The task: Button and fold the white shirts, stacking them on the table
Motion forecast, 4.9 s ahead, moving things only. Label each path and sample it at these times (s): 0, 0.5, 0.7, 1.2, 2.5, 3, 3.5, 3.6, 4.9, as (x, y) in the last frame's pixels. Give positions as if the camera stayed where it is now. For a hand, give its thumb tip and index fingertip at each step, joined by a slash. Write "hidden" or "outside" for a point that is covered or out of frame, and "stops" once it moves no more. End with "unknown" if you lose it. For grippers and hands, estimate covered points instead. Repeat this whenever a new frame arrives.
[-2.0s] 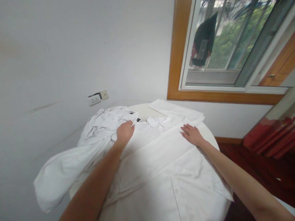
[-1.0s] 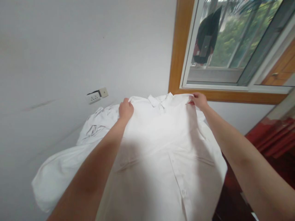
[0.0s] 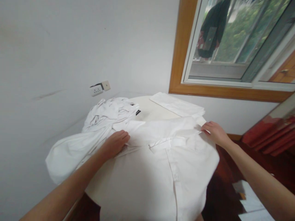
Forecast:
white button-up shirt: (161, 165) (161, 164) (161, 163) (161, 162) (161, 161) (161, 158) (159, 150) stops
left hand: (125, 143)/(127, 144) (131, 133)/(134, 134) (145, 128)/(148, 125) (150, 134)/(149, 125) (134, 128)/(125, 129) (131, 122)/(127, 123) (132, 112)/(132, 107) (141, 118)/(143, 116) (150, 127)/(149, 130)
right hand: (203, 131)/(201, 132) (195, 129)/(188, 128) (168, 126)/(163, 122) (166, 127)/(166, 121) (191, 120)/(195, 124) (195, 120)/(196, 122) (190, 109)/(192, 106) (182, 112)/(182, 108) (169, 123)/(173, 127)

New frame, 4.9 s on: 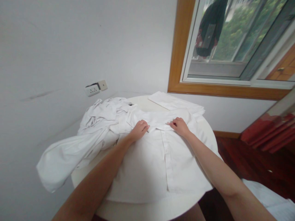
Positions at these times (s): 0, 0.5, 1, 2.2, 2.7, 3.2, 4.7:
left hand: (149, 127)/(149, 130) (154, 130)/(148, 129) (150, 132)/(149, 126) (148, 130)/(150, 126) (148, 130)/(150, 130) (157, 129)/(153, 131) (150, 131)/(148, 129)
right hand: (169, 123)/(173, 127) (169, 124)/(174, 128) (170, 126)/(172, 124) (178, 128)/(177, 124) (177, 128)/(177, 128) (177, 123)/(179, 125) (174, 127)/(173, 126)

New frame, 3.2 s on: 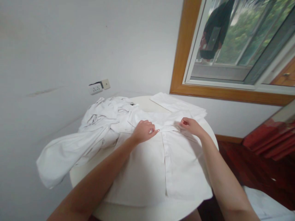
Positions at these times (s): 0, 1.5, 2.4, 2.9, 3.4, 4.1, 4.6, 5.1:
left hand: (157, 130)/(153, 132) (150, 132)/(148, 130) (151, 128)/(146, 130) (150, 127)/(147, 129) (154, 130)/(156, 124) (153, 129)/(154, 123) (154, 123)/(154, 118) (155, 120)/(153, 114)
right hand: (178, 124)/(180, 127) (174, 129)/(174, 128) (174, 128)/(176, 130) (174, 128)/(177, 130) (182, 123)/(178, 121) (162, 124)/(162, 117) unknown

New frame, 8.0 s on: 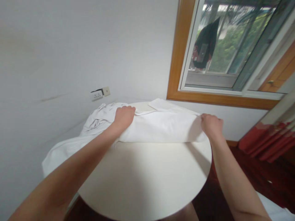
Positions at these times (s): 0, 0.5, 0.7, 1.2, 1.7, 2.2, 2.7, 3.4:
white button-up shirt: (164, 127) (157, 124) (157, 124) (158, 126) (159, 127) (158, 132) (165, 138) (169, 139)
left hand: (132, 113)/(132, 113) (135, 109)/(136, 108) (135, 109)/(138, 105) (151, 122)/(150, 117) (147, 121)/(148, 117) (141, 128)/(144, 124) (144, 132)/(145, 127) (138, 133)/(133, 132)
right hand: (204, 119)/(202, 120) (183, 114)/(183, 113) (182, 113)/(181, 113) (162, 123)/(163, 119) (163, 124)/(165, 121) (167, 131)/(169, 126) (199, 136)/(198, 132) (197, 135)/(201, 135)

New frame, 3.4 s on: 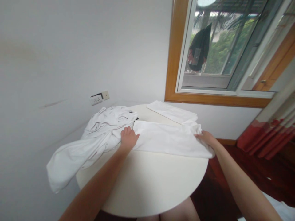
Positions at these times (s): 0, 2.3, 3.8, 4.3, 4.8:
white button-up shirt: (168, 139) (175, 113) stops
white button-up shirt: (110, 118) (110, 118) (161, 138) (161, 146) (156, 147)
left hand: (138, 134)/(133, 134) (153, 134)/(159, 128) (186, 155)/(186, 155) (154, 134)/(151, 130) (142, 122)/(144, 122)
right hand: (195, 134)/(198, 135) (189, 117)/(196, 111) (167, 122)/(168, 132) (165, 125)/(164, 128) (166, 130)/(164, 129)

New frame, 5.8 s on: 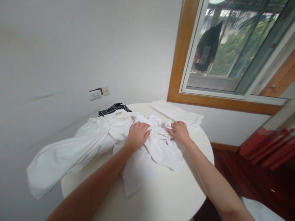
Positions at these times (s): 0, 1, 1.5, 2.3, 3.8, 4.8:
white button-up shirt: (151, 146) (151, 155) (157, 158) (160, 164) (159, 162) (159, 167)
left hand: (149, 131)/(150, 127) (154, 144)/(152, 138) (148, 143)/(148, 139) (142, 132)/(147, 125) (145, 125)/(149, 120) (148, 135)/(151, 131)
right hand: (168, 129)/(171, 131) (163, 139)/(163, 141) (189, 143)/(185, 143) (170, 131)/(165, 125) (161, 125)/(158, 118) (157, 140)/(154, 137)

